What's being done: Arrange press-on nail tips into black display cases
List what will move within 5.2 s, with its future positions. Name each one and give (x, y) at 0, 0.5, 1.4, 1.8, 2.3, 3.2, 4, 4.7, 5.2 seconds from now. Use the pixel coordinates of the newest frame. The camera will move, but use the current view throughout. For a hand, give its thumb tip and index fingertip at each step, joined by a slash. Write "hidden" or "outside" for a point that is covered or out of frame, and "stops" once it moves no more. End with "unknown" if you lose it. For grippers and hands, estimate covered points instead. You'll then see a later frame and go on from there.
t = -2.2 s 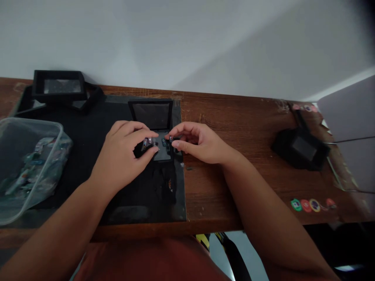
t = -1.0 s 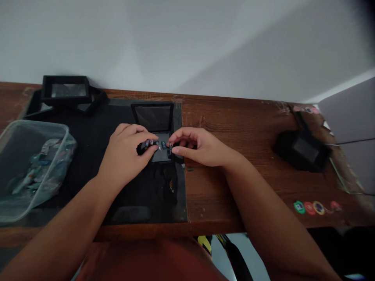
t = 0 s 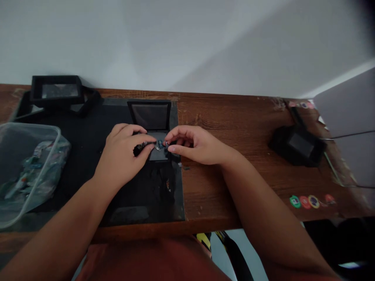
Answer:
left hand: (149, 143)/(154, 141) (154, 142)/(155, 139) (148, 144)/(147, 139) (145, 147)/(147, 142) (147, 151)/(150, 142) (151, 147)/(150, 145) (152, 152)/(153, 149) (154, 153)/(157, 152) (154, 153)/(158, 151)
right hand: (166, 150)/(166, 143) (166, 151)/(166, 144) (164, 156)/(164, 145) (163, 158)/(162, 148) (166, 155)/(165, 144) stops

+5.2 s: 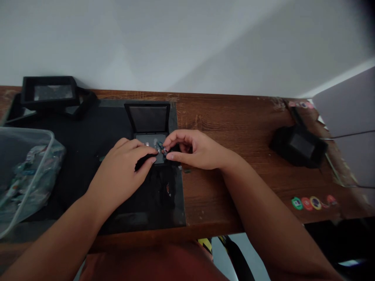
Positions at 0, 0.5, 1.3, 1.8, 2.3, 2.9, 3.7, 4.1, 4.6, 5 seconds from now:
red and teal patterned nail tip: (164, 151) (165, 153) (156, 156) (154, 152) (153, 148) (153, 144) (154, 151) (156, 152) (155, 153) (154, 155)
left hand: (153, 157)/(157, 154) (141, 154)/(143, 143) (146, 153)/(145, 145) (153, 158)/(157, 145) (153, 148)/(150, 146) (155, 147)/(154, 141) (155, 155)/(160, 148) (158, 156)/(160, 151) (158, 159)/(161, 153) (155, 160)/(158, 155)
right hand: (164, 159)/(164, 148) (165, 161)/(164, 150) (158, 164)/(156, 153) (153, 161)/(150, 146) (154, 156)/(154, 143) (160, 143)/(157, 143) (159, 146)/(160, 151) (158, 148)/(160, 152) (159, 147)/(160, 151) (155, 150)/(159, 154)

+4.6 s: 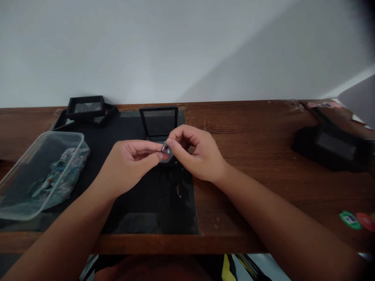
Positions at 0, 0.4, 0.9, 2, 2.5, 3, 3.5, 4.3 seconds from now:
red and teal patterned nail tip: (165, 148) (163, 150) (163, 150) (164, 152) (167, 159) (157, 155) (152, 160) (151, 160)
left hand: (167, 154)/(170, 149) (165, 156)/(168, 151) (164, 157)/(167, 149) (168, 160)/(168, 154) (172, 171)/(173, 146) (165, 163)/(166, 147) (156, 169)/(156, 156) (152, 168)/(154, 155)
right hand: (167, 142)/(169, 147) (165, 145)/(168, 150) (167, 153)/(170, 154) (165, 149)/(167, 148) (168, 156)/(173, 158) (171, 144)/(171, 144) (184, 190)/(176, 190) (183, 155)/(182, 158)

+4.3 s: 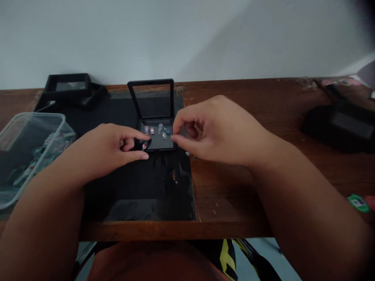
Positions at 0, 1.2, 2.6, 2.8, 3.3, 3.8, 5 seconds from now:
left hand: (145, 153)/(148, 140) (141, 149)/(135, 139) (153, 135)/(162, 126) (155, 138)/(161, 129) (155, 138)/(157, 126) (143, 130)/(147, 120) (159, 143)/(158, 143)
right hand: (178, 137)/(178, 141) (189, 158)/(192, 158) (172, 134)/(159, 136) (173, 134)/(160, 136) (173, 133)/(160, 134) (173, 140)/(162, 143) (172, 138)/(165, 140)

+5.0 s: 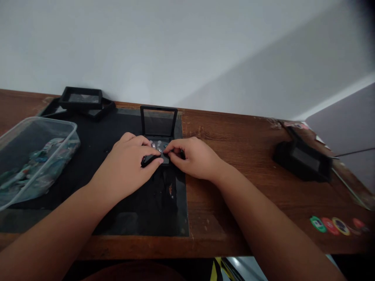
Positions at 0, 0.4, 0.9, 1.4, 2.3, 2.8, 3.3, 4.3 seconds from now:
left hand: (160, 158)/(158, 157) (161, 160)/(158, 152) (164, 163)/(162, 158) (164, 163)/(163, 154) (161, 162)/(157, 151) (161, 162)/(160, 150) (164, 155)/(160, 136) (161, 155)/(159, 149)
right hand: (172, 155)/(164, 155) (173, 155)/(165, 154) (178, 154)/(169, 157) (178, 152)/(169, 153) (178, 154)/(169, 155) (173, 153)/(161, 149) (175, 152)/(164, 149) (178, 147)/(171, 148)

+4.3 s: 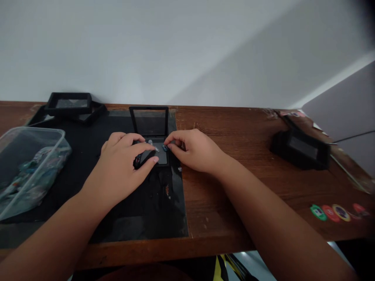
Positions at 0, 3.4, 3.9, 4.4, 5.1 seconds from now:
right hand: (172, 147)/(165, 147) (164, 149)/(159, 141) (156, 155)/(157, 159) (155, 166)/(144, 165) (152, 162)/(146, 167)

